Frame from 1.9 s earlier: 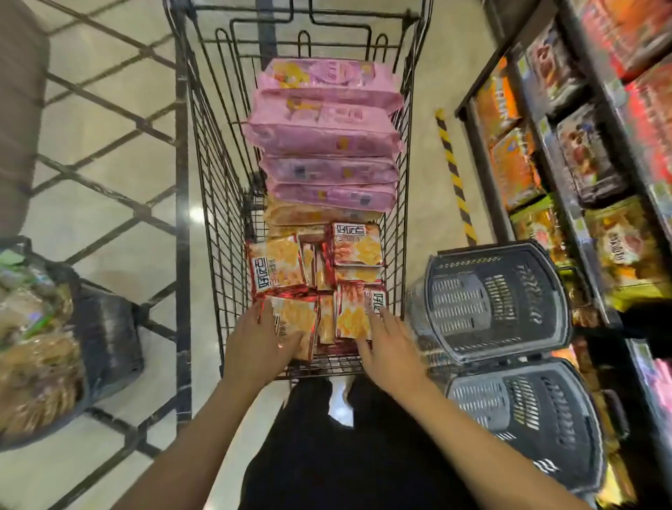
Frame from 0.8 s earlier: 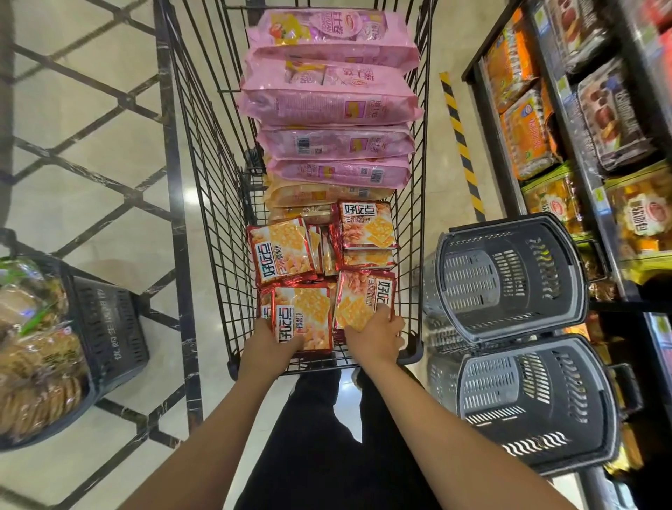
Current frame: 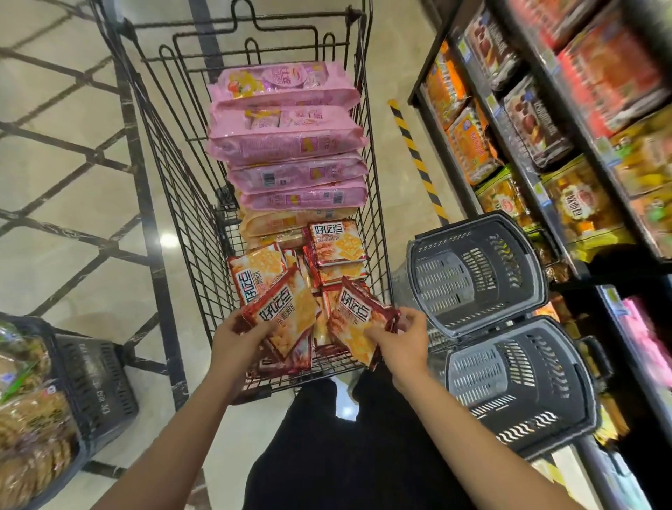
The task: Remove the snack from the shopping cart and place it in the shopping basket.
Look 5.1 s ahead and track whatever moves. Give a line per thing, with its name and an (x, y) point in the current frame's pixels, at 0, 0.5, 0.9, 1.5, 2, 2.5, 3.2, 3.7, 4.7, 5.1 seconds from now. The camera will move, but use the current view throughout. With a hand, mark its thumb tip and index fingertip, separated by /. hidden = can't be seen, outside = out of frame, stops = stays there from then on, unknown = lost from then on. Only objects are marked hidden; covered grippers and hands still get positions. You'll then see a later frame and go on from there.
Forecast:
red and yellow cracker packet: (281, 312) (382, 332) (472, 416) (543, 436) (535, 397) (483, 383) (446, 375) (454, 375) stops
red and yellow cracker packet: (360, 322) (488, 392) outside outside (601, 456) (523, 398) (480, 378) (483, 373) stops
left hand: (274, 323)/(263, 310) (368, 301)/(359, 285) (482, 399)/(459, 368) (553, 428)/(536, 398) (537, 393)/(533, 374) (486, 379)/(479, 366) (446, 364)/(443, 358) (478, 376)/(477, 359) (659, 458)/(641, 413) (588, 488)/(556, 431)
right hand: (366, 331)/(394, 313) (520, 399)/(518, 388) outside outside (611, 458)/(619, 473) (528, 401)/(538, 411) (492, 387)/(496, 393) (504, 400)/(514, 396) outside (633, 509)/(619, 463)

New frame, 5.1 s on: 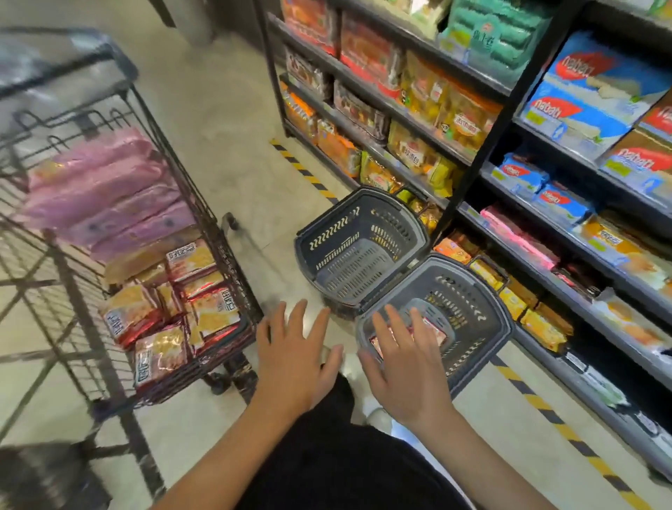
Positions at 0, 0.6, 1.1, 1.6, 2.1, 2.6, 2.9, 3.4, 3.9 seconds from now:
red and yellow cracker packet: (161, 355) (161, 355) (161, 355) (161, 355) (165, 352) (153, 351) (126, 353) (123, 324) (249, 341)
red and yellow cracker packet: (214, 312) (214, 312) (214, 312) (214, 312) (201, 314) (187, 318) (183, 313) (237, 313) (359, 354)
left hand: (336, 347)/(320, 317) (154, 386)/(146, 369) (142, 374)/(131, 365) (158, 357)/(137, 367) (162, 358)/(135, 372) (148, 356)/(140, 364) (121, 360)/(113, 367) (86, 320)/(93, 327) (215, 307)/(232, 318)
right hand: (360, 345)/(377, 320) (192, 367)/(208, 332) (190, 334)/(196, 321) (202, 328)/(216, 304) (192, 338)/(218, 296) (182, 336)/(200, 298) (179, 321)/(193, 286) (241, 315)/(249, 301) (378, 356)/(382, 340)

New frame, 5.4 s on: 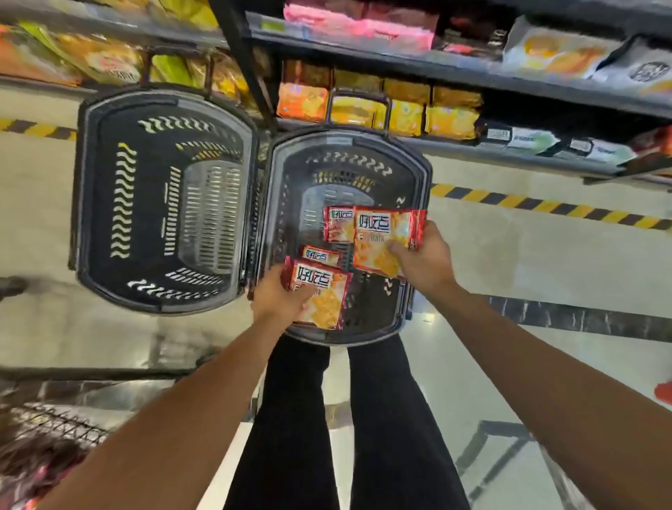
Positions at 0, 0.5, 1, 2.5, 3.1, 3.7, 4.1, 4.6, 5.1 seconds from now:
red and yellow cracker packet: (318, 293) (320, 267) stops
red and yellow cracker packet: (385, 241) (349, 223) stops
left hand: (319, 284)/(298, 273) (316, 263)/(308, 260) (314, 259)/(306, 253) outside/(144, 476) outside outside outside outside outside
right hand: (389, 240)/(406, 227) (353, 222)/(372, 216) (356, 232)/(371, 221) outside/(305, 427) outside outside outside outside outside

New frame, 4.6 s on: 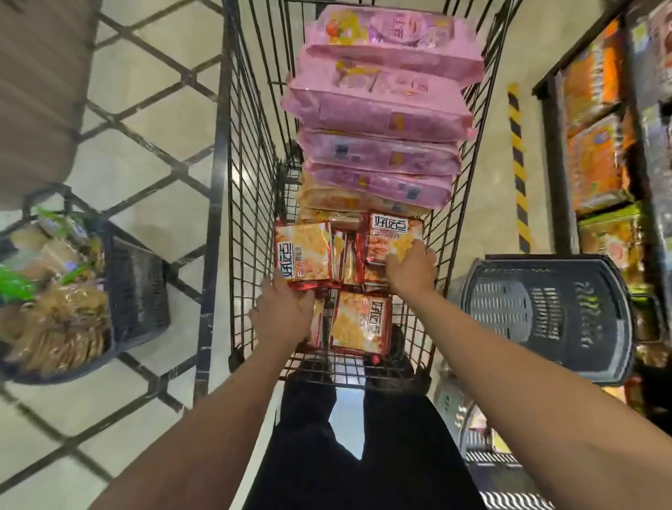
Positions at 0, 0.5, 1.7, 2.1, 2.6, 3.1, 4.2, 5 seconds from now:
red and yellow cracker packet: (304, 252) (306, 253) (318, 368) (396, 489) outside outside (488, 434) (497, 434)
red and yellow cracker packet: (393, 239) (386, 242) (441, 445) outside outside outside (514, 453) (518, 443)
left hand: (311, 291)/(275, 272) (313, 270)/(293, 286) (289, 349)/(293, 338) (401, 497)/(390, 452) outside outside (494, 436)/(492, 425) (504, 436)/(499, 418)
right hand: (388, 257)/(410, 245) (369, 255)/(422, 251) (426, 474)/(459, 457) outside outside outside (527, 470)/(527, 479) (524, 466)/(519, 466)

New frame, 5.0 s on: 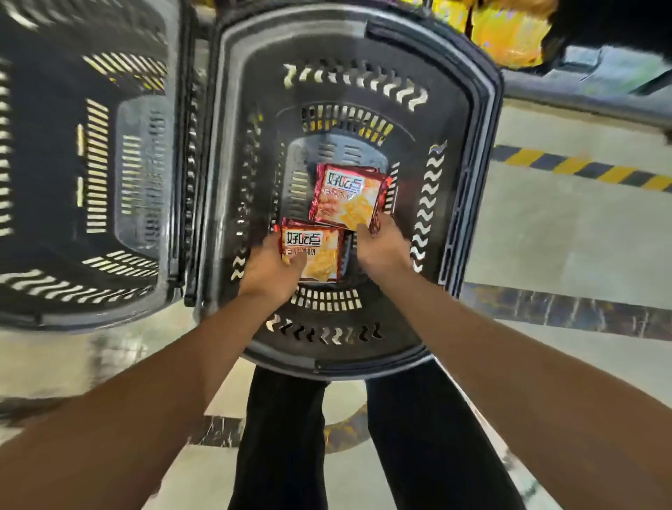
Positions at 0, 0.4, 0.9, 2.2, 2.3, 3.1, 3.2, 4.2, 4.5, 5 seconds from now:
red and yellow cracker packet: (311, 251) (306, 274) (306, 274) hidden hidden hidden hidden hidden hidden hidden
left hand: (306, 250)/(287, 240) (238, 315)/(195, 235) unknown
right hand: (361, 223)/(369, 221) (406, 311)/(432, 227) unknown

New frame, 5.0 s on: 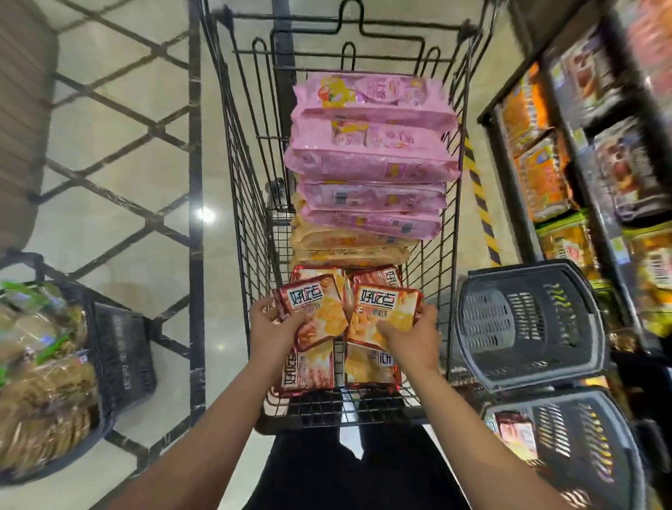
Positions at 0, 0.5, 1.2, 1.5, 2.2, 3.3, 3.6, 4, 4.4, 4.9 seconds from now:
red and yellow cracker packet: (313, 310) (380, 341) outside outside outside (483, 430) (485, 431) stops
red and yellow cracker packet: (383, 317) (517, 416) outside outside outside (526, 446) (523, 447) (534, 455) stops
left hand: (307, 315)/(277, 300) (348, 321)/(362, 318) outside outside outside (485, 425)/(483, 417) (488, 428)/(487, 416) (539, 455)/(537, 431) outside/(640, 479) outside
right hand: (377, 323)/(412, 306) (535, 432)/(568, 421) outside outside outside (532, 459)/(534, 466) (533, 459)/(529, 464) (572, 492)/(561, 487) outside outside

